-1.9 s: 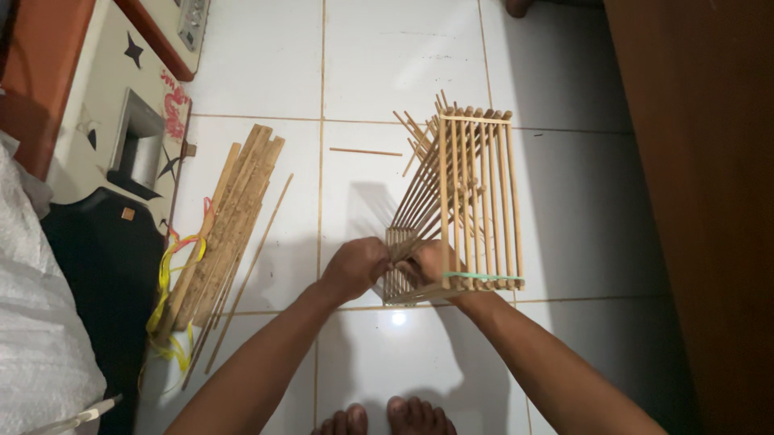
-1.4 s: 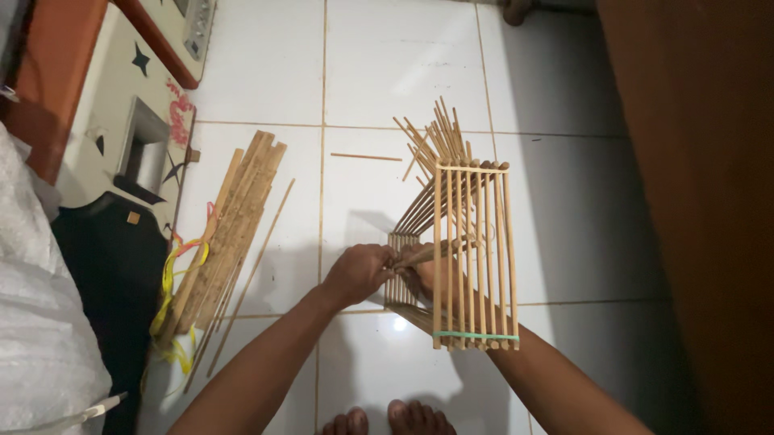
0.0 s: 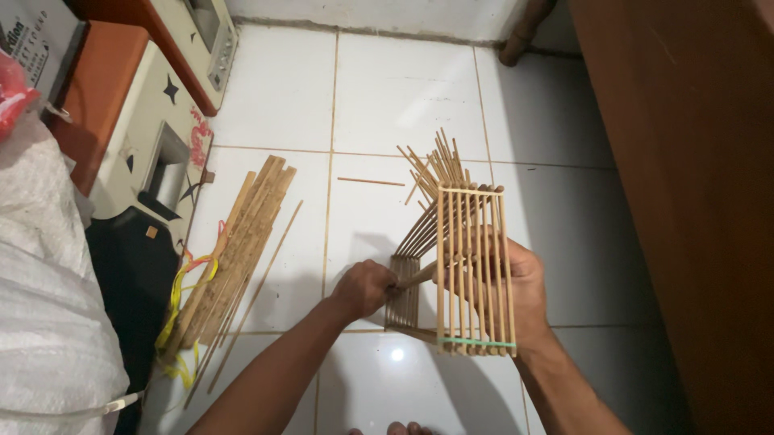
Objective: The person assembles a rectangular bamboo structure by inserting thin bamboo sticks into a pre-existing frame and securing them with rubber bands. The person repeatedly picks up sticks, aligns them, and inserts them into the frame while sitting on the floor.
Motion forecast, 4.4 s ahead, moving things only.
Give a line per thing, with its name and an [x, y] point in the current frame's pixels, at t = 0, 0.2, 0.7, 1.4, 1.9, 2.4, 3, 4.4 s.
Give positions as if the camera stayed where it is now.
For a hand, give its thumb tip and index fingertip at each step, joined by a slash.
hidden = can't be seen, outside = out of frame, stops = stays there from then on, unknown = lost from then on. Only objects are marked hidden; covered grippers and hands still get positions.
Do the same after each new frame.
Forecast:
rectangular bamboo frame: [453, 268] [453, 268] [459, 259] [459, 257] [458, 260] [449, 254] [471, 257] [457, 262]
left hand: [392, 290]/[391, 289] [393, 288]/[390, 288] [431, 291]/[423, 286] [433, 298]/[422, 279] [450, 266]/[453, 248] [430, 253]/[440, 246] [438, 282]/[438, 262] [425, 282]/[425, 271]
right hand: [458, 273]/[455, 254] [459, 270]/[455, 257] [483, 273]/[463, 245] [477, 242]/[467, 234] [474, 248]/[464, 231] [489, 232]/[460, 234] [419, 293]/[426, 293] [400, 297]/[403, 299]

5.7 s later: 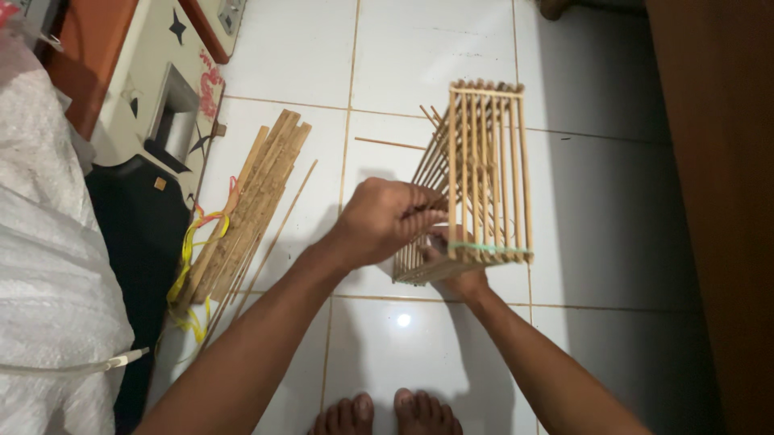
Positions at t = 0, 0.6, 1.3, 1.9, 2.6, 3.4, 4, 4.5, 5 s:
rectangular bamboo frame: [466, 187] [471, 181] [479, 180] [476, 179] [483, 177] [483, 177] [483, 177] [483, 177] [503, 178]
long thin bamboo stick: [269, 251] [269, 251] [269, 251] [271, 239] outside hidden hidden hidden hidden
left hand: [443, 216]/[445, 201] [440, 223]/[438, 206] [440, 222]/[434, 201] [295, 218]/[279, 209] outside [588, 92]/[595, 99] [568, 161]/[574, 127] [460, 187]/[449, 124] [509, 184]/[514, 155]
right hand: [423, 253]/[430, 228] [443, 220]/[445, 218] [492, 195]/[487, 180] [524, 165]/[523, 158] [676, 139]/[679, 115] [771, 28]/[742, 7] outside outside [768, 3]/outside

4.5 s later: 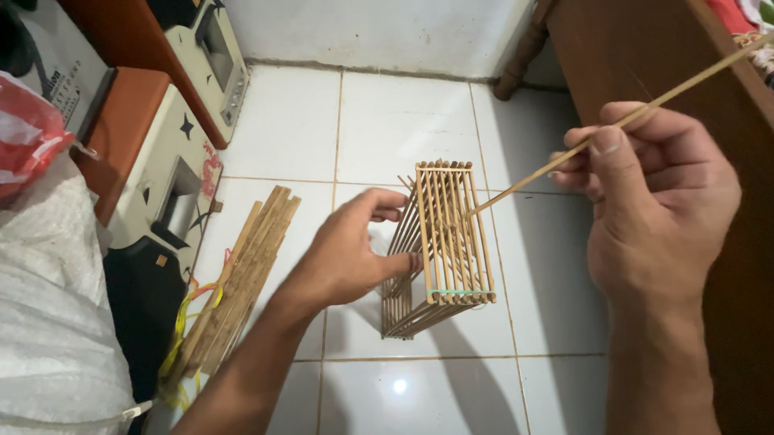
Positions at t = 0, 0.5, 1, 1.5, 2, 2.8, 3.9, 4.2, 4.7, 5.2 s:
long thin bamboo stick: [623, 123] [597, 112] [611, 116] [601, 118] [610, 120] [605, 132] [634, 179] [621, 196] [608, 169] [602, 138]
left hand: [414, 259]/[403, 207] [451, 255]/[456, 230] [452, 247]/[462, 238] [450, 249]/[462, 238] [447, 249]/[456, 236] [444, 251]/[454, 240] [440, 249]/[449, 244] [439, 250]/[449, 243] [442, 247]/[451, 242] [442, 244]/[452, 242]
right hand: [611, 127]/[612, 118] [583, 134]/[586, 121] [589, 135]/[596, 120] [560, 150]/[581, 131] [560, 148]/[584, 135] [538, 155]/[558, 169] [772, 165]/[738, 189] [772, 163]/[735, 200] [752, 103]/[720, 106] [574, 151]/[585, 130]

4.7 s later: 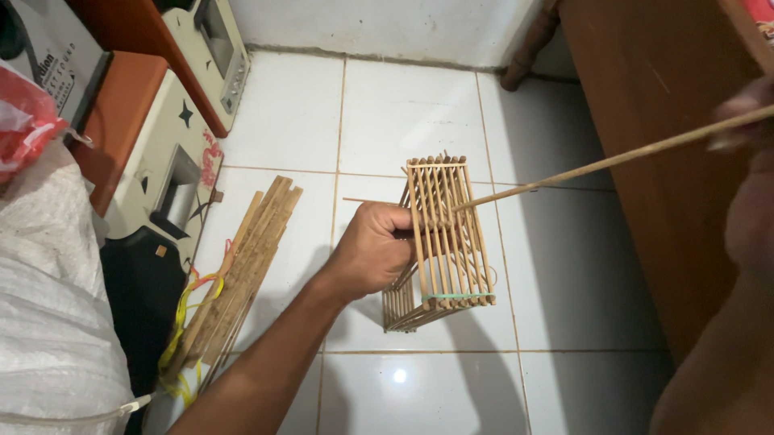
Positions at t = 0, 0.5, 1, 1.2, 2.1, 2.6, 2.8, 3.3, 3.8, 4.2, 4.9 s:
rectangular bamboo frame: [440, 243] [442, 242] [445, 242] [445, 243] [452, 244] [450, 241] [447, 240] [441, 240] [461, 240] stops
long thin bamboo stick: [623, 158] [612, 138] [604, 130] [595, 123] [544, 140] [532, 171] [484, 194] [459, 219] [463, 238] [457, 242] [450, 249]
left hand: [444, 240]/[452, 234] [443, 237]/[454, 234] [446, 240]/[458, 232] [447, 240]/[457, 233] [448, 251]/[453, 240] [434, 272]/[432, 265] [427, 279]/[423, 272] [410, 287]/[407, 283] [390, 295]/[400, 285] [382, 302]/[387, 289] [393, 300]/[397, 281]
right hand: [772, 91]/[738, 95] [583, 141]/[596, 119] [559, 140]/[579, 128] [534, 147]/[560, 134] [517, 173]/[531, 150] [504, 196]/[512, 190] [518, 199]/[516, 186] [427, 280]/[426, 276] [414, 289]/[418, 283] [410, 287]/[412, 277] [405, 292]/[406, 286]

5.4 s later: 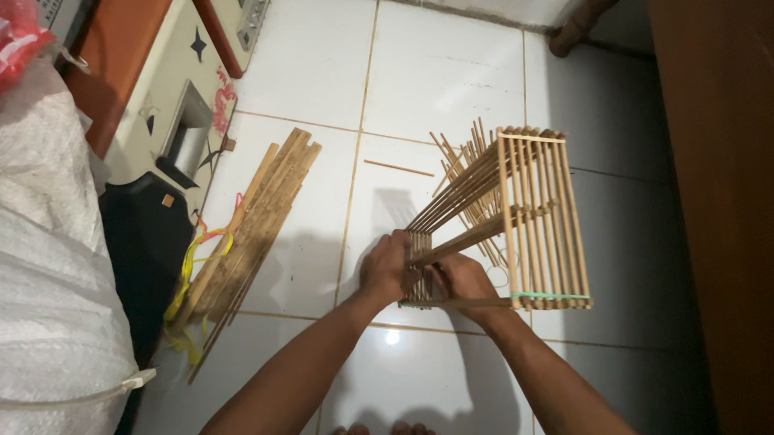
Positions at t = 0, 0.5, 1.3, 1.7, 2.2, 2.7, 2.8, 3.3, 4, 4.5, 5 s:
rectangular bamboo frame: [503, 226] [500, 227] [518, 229] [514, 229] [513, 236] [518, 239] [518, 239] [519, 239] [533, 239] [554, 245] [550, 244]
left hand: [415, 276]/[408, 246] [419, 278]/[416, 250] [470, 261]/[476, 229] [485, 239]/[480, 246] [457, 239]/[447, 251] [465, 249]/[453, 255] [468, 247]/[457, 255] [469, 240]/[453, 258] [453, 236]/[464, 199] [525, 220]/[510, 234] [524, 220]/[513, 230]
right hand: [430, 268]/[425, 259] [435, 269]/[428, 256] [514, 234]/[521, 209] [506, 225]/[510, 214] [491, 237]/[497, 217] [495, 239]/[494, 224] [494, 238]/[493, 225] [491, 242]/[488, 224] [564, 233]/[531, 220] [547, 226]/[534, 237] [540, 222]/[534, 231]

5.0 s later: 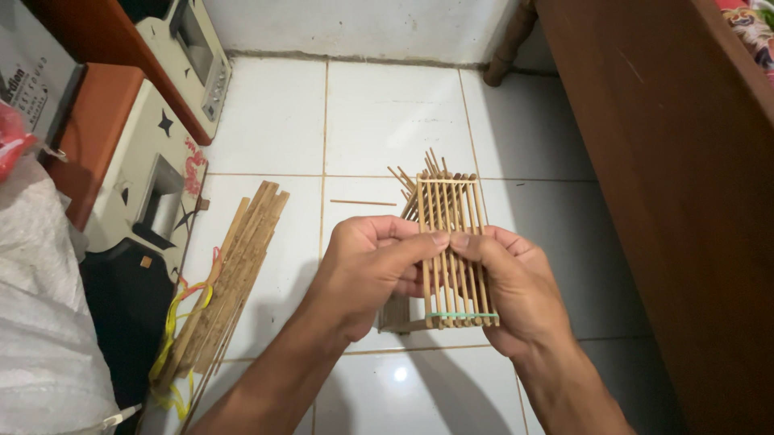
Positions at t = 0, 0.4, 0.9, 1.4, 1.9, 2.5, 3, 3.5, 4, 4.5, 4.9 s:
rectangular bamboo frame: [445, 254] [445, 244] [441, 248] [438, 249] [471, 331] stops
long thin bamboo stick: hidden hidden hidden [234, 319] [248, 321] [260, 334] [239, 301] hidden hidden hidden hidden
thin pale bamboo stick: hidden hidden hidden hidden hidden hidden hidden hidden [304, 219] [342, 379] hidden
left hand: [439, 236]/[437, 245] [437, 223]/[437, 234] [419, 197]/[434, 232] [313, 211]/[315, 217] [278, 287]/[274, 273] [287, 294]/[279, 292] [273, 239]/[281, 238] [427, 159]/[438, 148] [330, 160]/[291, 114] [472, 275]/[461, 234] [467, 268]/[470, 230]
right hand: [459, 235]/[458, 243] [458, 223]/[451, 229] [495, 214]/[459, 225] [522, 214]/[477, 227] [574, 222]/[548, 214] [584, 186]/[561, 183] [570, 48]/[549, 26] [454, 120]/[428, 117] [547, 81]/[543, 94] outside/[735, 4] [669, 56]/[635, 30]

